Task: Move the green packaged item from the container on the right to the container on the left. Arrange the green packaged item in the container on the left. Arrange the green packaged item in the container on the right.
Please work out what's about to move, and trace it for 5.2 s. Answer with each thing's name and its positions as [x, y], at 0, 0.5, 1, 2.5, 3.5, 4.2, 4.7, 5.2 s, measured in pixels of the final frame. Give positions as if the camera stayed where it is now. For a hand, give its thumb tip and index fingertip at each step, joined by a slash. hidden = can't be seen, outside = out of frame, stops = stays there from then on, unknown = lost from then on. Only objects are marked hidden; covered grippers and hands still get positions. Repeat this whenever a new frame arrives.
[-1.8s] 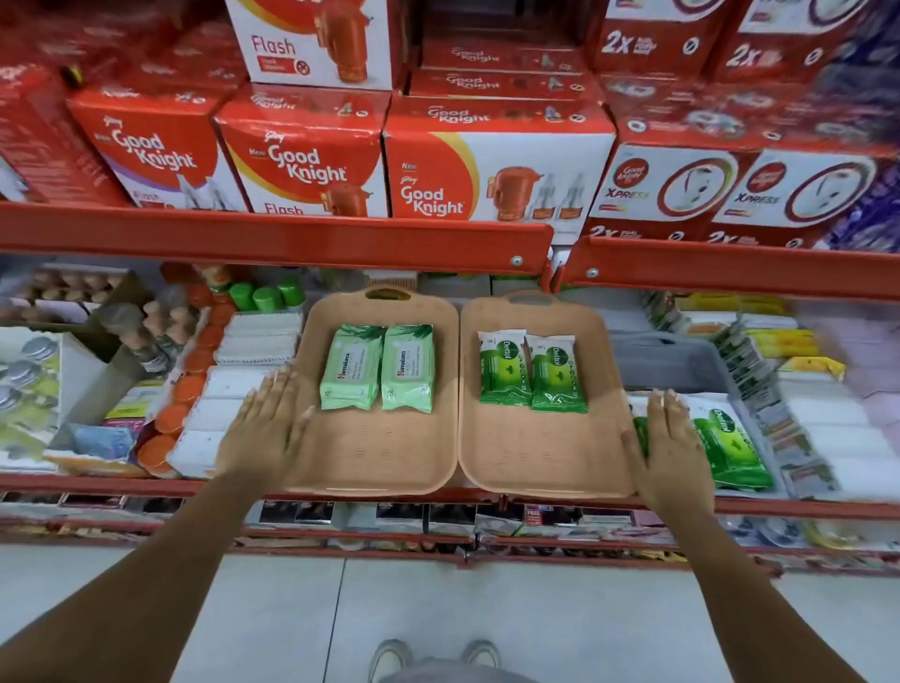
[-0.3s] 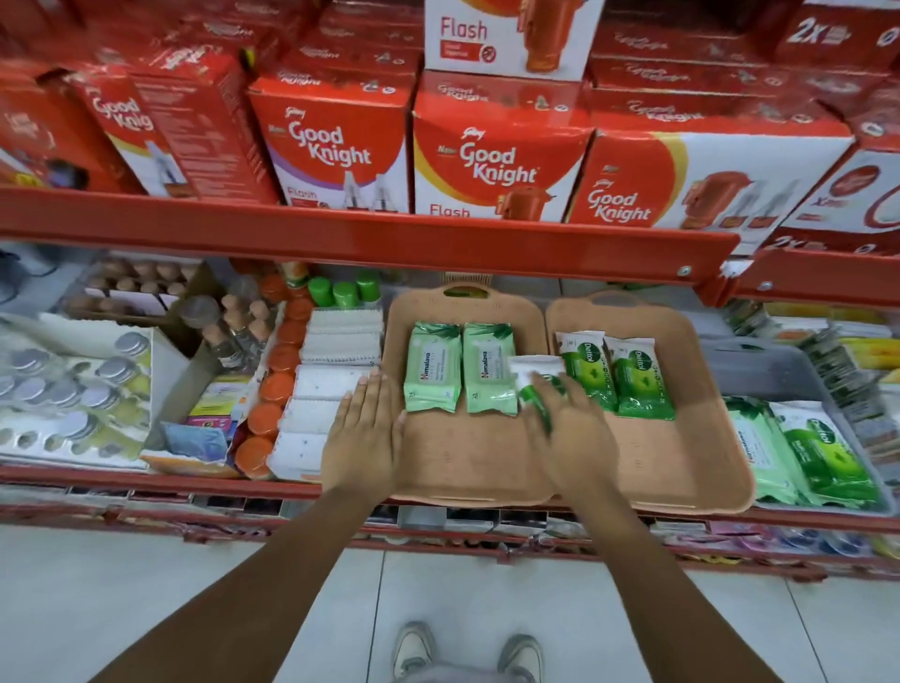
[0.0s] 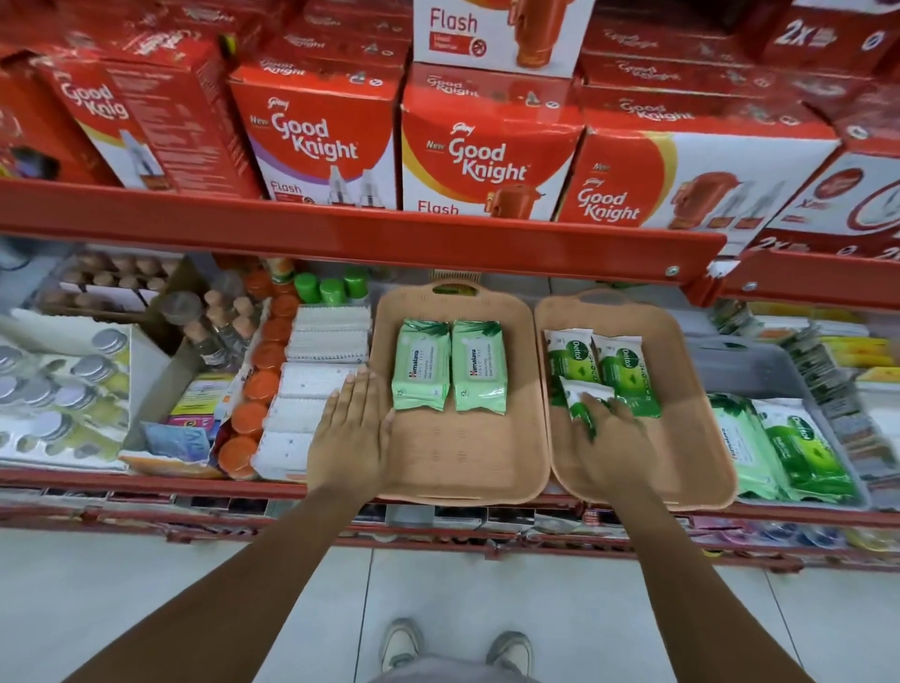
dark green Dettol wipes pack: [588, 411] [582, 441] stops
dark green Dettol wipes pack: [803, 448] [803, 448] [786, 436] [630, 425] stops
light green Himalaya wipes pack: [741, 448] [741, 448] [741, 448] [732, 437] [697, 385] [424, 417] [429, 425] [429, 425]
right hand: [581, 418]/[588, 392] [654, 416]/[662, 405] [768, 442]/[792, 418] [710, 443]/[718, 412] [703, 398]/[702, 353] [429, 442]/[421, 398] [603, 401]/[604, 373] [762, 438]/[777, 423]

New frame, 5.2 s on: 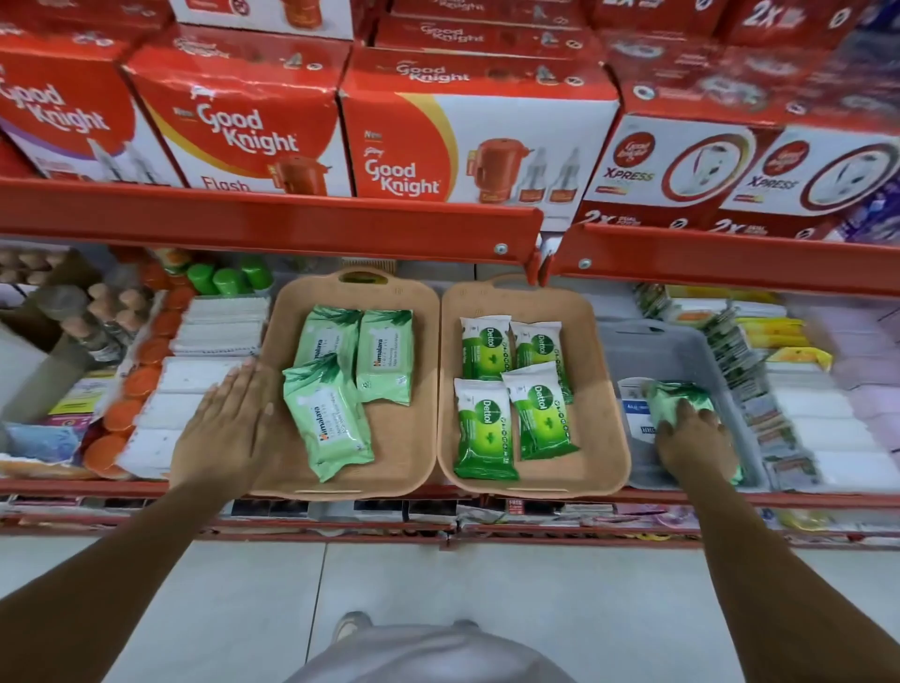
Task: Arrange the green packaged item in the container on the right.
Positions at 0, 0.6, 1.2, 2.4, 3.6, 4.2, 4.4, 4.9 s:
light green Himalaya wipes pack: [328, 417] [328, 417] [328, 417] [328, 417] [313, 417] [312, 424] stops
light green Himalaya wipes pack: [689, 423] [660, 421] [572, 400] [375, 413] [374, 417] [374, 423] stops
left hand: [266, 408]/[254, 369] [267, 408]/[254, 371] [261, 408]/[254, 372] [276, 412]/[264, 362] [335, 410]/[326, 364] [337, 414]/[323, 374] [339, 411]/[322, 372] [411, 395]/[400, 347]
right hand: [666, 422]/[686, 406] [649, 418]/[668, 394] [577, 413]/[594, 369] [385, 408]/[405, 396] [347, 428]/[367, 371] [341, 418]/[369, 382] [345, 421]/[369, 381] [461, 384]/[466, 354]

